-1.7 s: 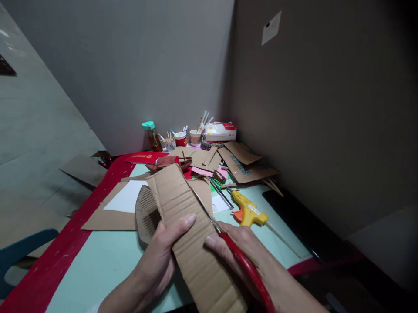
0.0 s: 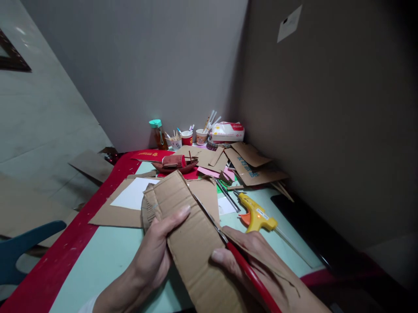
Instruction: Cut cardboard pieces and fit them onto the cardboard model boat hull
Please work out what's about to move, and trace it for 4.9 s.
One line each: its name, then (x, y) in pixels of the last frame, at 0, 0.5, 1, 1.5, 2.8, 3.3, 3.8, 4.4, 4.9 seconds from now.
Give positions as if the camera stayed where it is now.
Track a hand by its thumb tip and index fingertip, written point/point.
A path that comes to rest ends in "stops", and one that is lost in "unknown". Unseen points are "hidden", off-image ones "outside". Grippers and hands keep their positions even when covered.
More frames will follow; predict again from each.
long corrugated cardboard strip: (194, 243) (194, 245) (198, 252) (201, 254) (207, 263) (209, 266) (213, 267) (205, 280) (174, 254)
red-handled scissors: (234, 250) (243, 261) (243, 270) (239, 267) (247, 264) (241, 255) (248, 249) (261, 211) (261, 192)
left hand: (191, 207)/(195, 203) (189, 207)/(193, 202) (199, 217)/(189, 199) (203, 224)/(199, 214) (211, 230)/(204, 210) (213, 231)/(206, 212) (214, 234)/(212, 213) (226, 259)/(232, 243) (180, 239)/(192, 234)
right hand: (224, 276)/(212, 243) (227, 290)/(214, 240) (217, 280)/(207, 234) (217, 267)/(218, 277) (219, 262)/(209, 264) (228, 285)/(201, 252) (223, 271)/(213, 251) (239, 201)/(233, 200) (234, 185)/(239, 178)

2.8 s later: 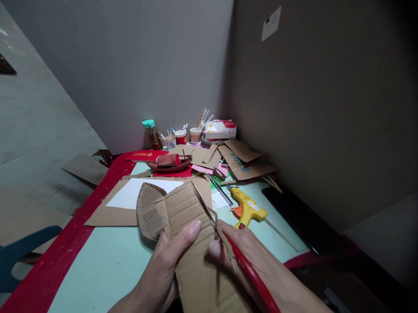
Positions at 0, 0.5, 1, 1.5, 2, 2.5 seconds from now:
long corrugated cardboard strip: (199, 252) (202, 255) (205, 256) (195, 265) (166, 245) (148, 171)
red-handled scissors: (234, 249) (229, 242) (234, 235) (248, 201) (247, 183) (226, 167)
left hand: (202, 221)/(197, 204) (204, 222)/(199, 206) (205, 224)/(205, 207) (214, 245)/(221, 231) (171, 230)/(183, 226) (146, 198)/(159, 189)
right hand: (207, 247)/(200, 252) (215, 268)/(193, 242) (209, 254)/(204, 240) (227, 193)/(224, 193) (221, 178)/(227, 172) (204, 159)/(218, 154)

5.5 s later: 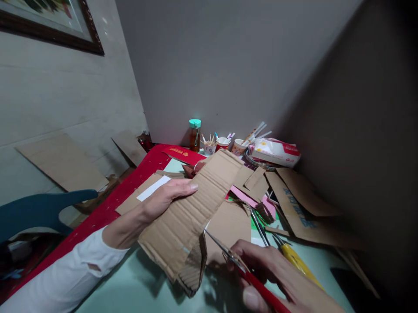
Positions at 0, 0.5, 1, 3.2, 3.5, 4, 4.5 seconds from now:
long corrugated cardboard strip: (191, 211) (199, 222) (202, 213) hidden (157, 215) (168, 213) (165, 215)
red-handled scissors: (245, 273) (248, 269) (243, 267) (263, 263) (264, 282) (257, 266) (251, 262)
left hand: (202, 187)/(210, 191) (201, 185)/(217, 190) (190, 227)/(212, 195) unknown
right hand: (237, 292)/(230, 265) (232, 277)/(231, 270) (227, 275)/(232, 271) (227, 241)/(234, 255) (229, 262)/(224, 256) (225, 259)/(226, 252) (225, 248)/(231, 268)

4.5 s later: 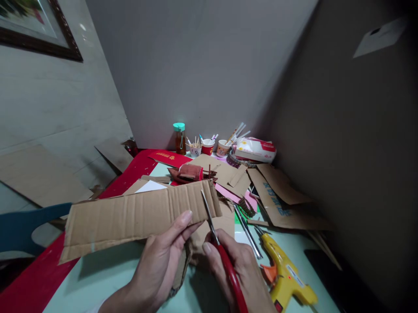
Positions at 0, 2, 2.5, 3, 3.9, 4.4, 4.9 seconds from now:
long corrugated cardboard strip: (144, 217) hidden (136, 237) (141, 228) (118, 277) (149, 275) (154, 249)
red-handled scissors: (221, 250) (227, 249) (227, 246) (240, 246) (247, 234) stops
right hand: (203, 243)/(210, 261) (198, 239)/(205, 251) (201, 233)/(216, 253) (224, 217)/(227, 245) (184, 273)/(183, 248) (211, 248)/(202, 231) (207, 239)/(191, 207)

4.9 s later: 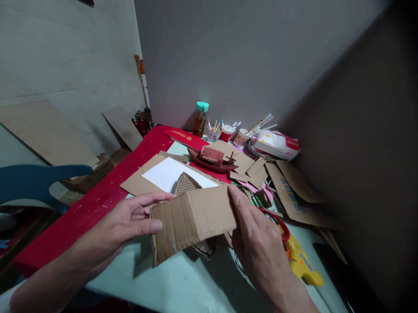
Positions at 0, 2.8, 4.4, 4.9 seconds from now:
long corrugated cardboard strip: (193, 219) (221, 223) hidden (251, 207)
right hand: (240, 219)/(229, 188) (251, 213)/(230, 188) unknown

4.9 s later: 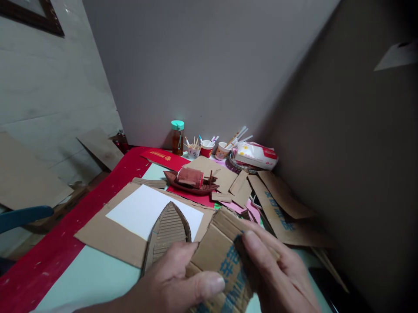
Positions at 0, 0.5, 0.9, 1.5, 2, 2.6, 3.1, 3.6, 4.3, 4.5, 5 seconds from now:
long corrugated cardboard strip: (223, 261) (273, 307) (247, 290) (243, 304) outside outside outside outside outside outside outside
left hand: (233, 275)/(249, 256) (204, 274)/(212, 280) (212, 290)/(214, 311) (211, 282)/(223, 295) (228, 307)/outside (247, 312)/outside outside outside outside unknown

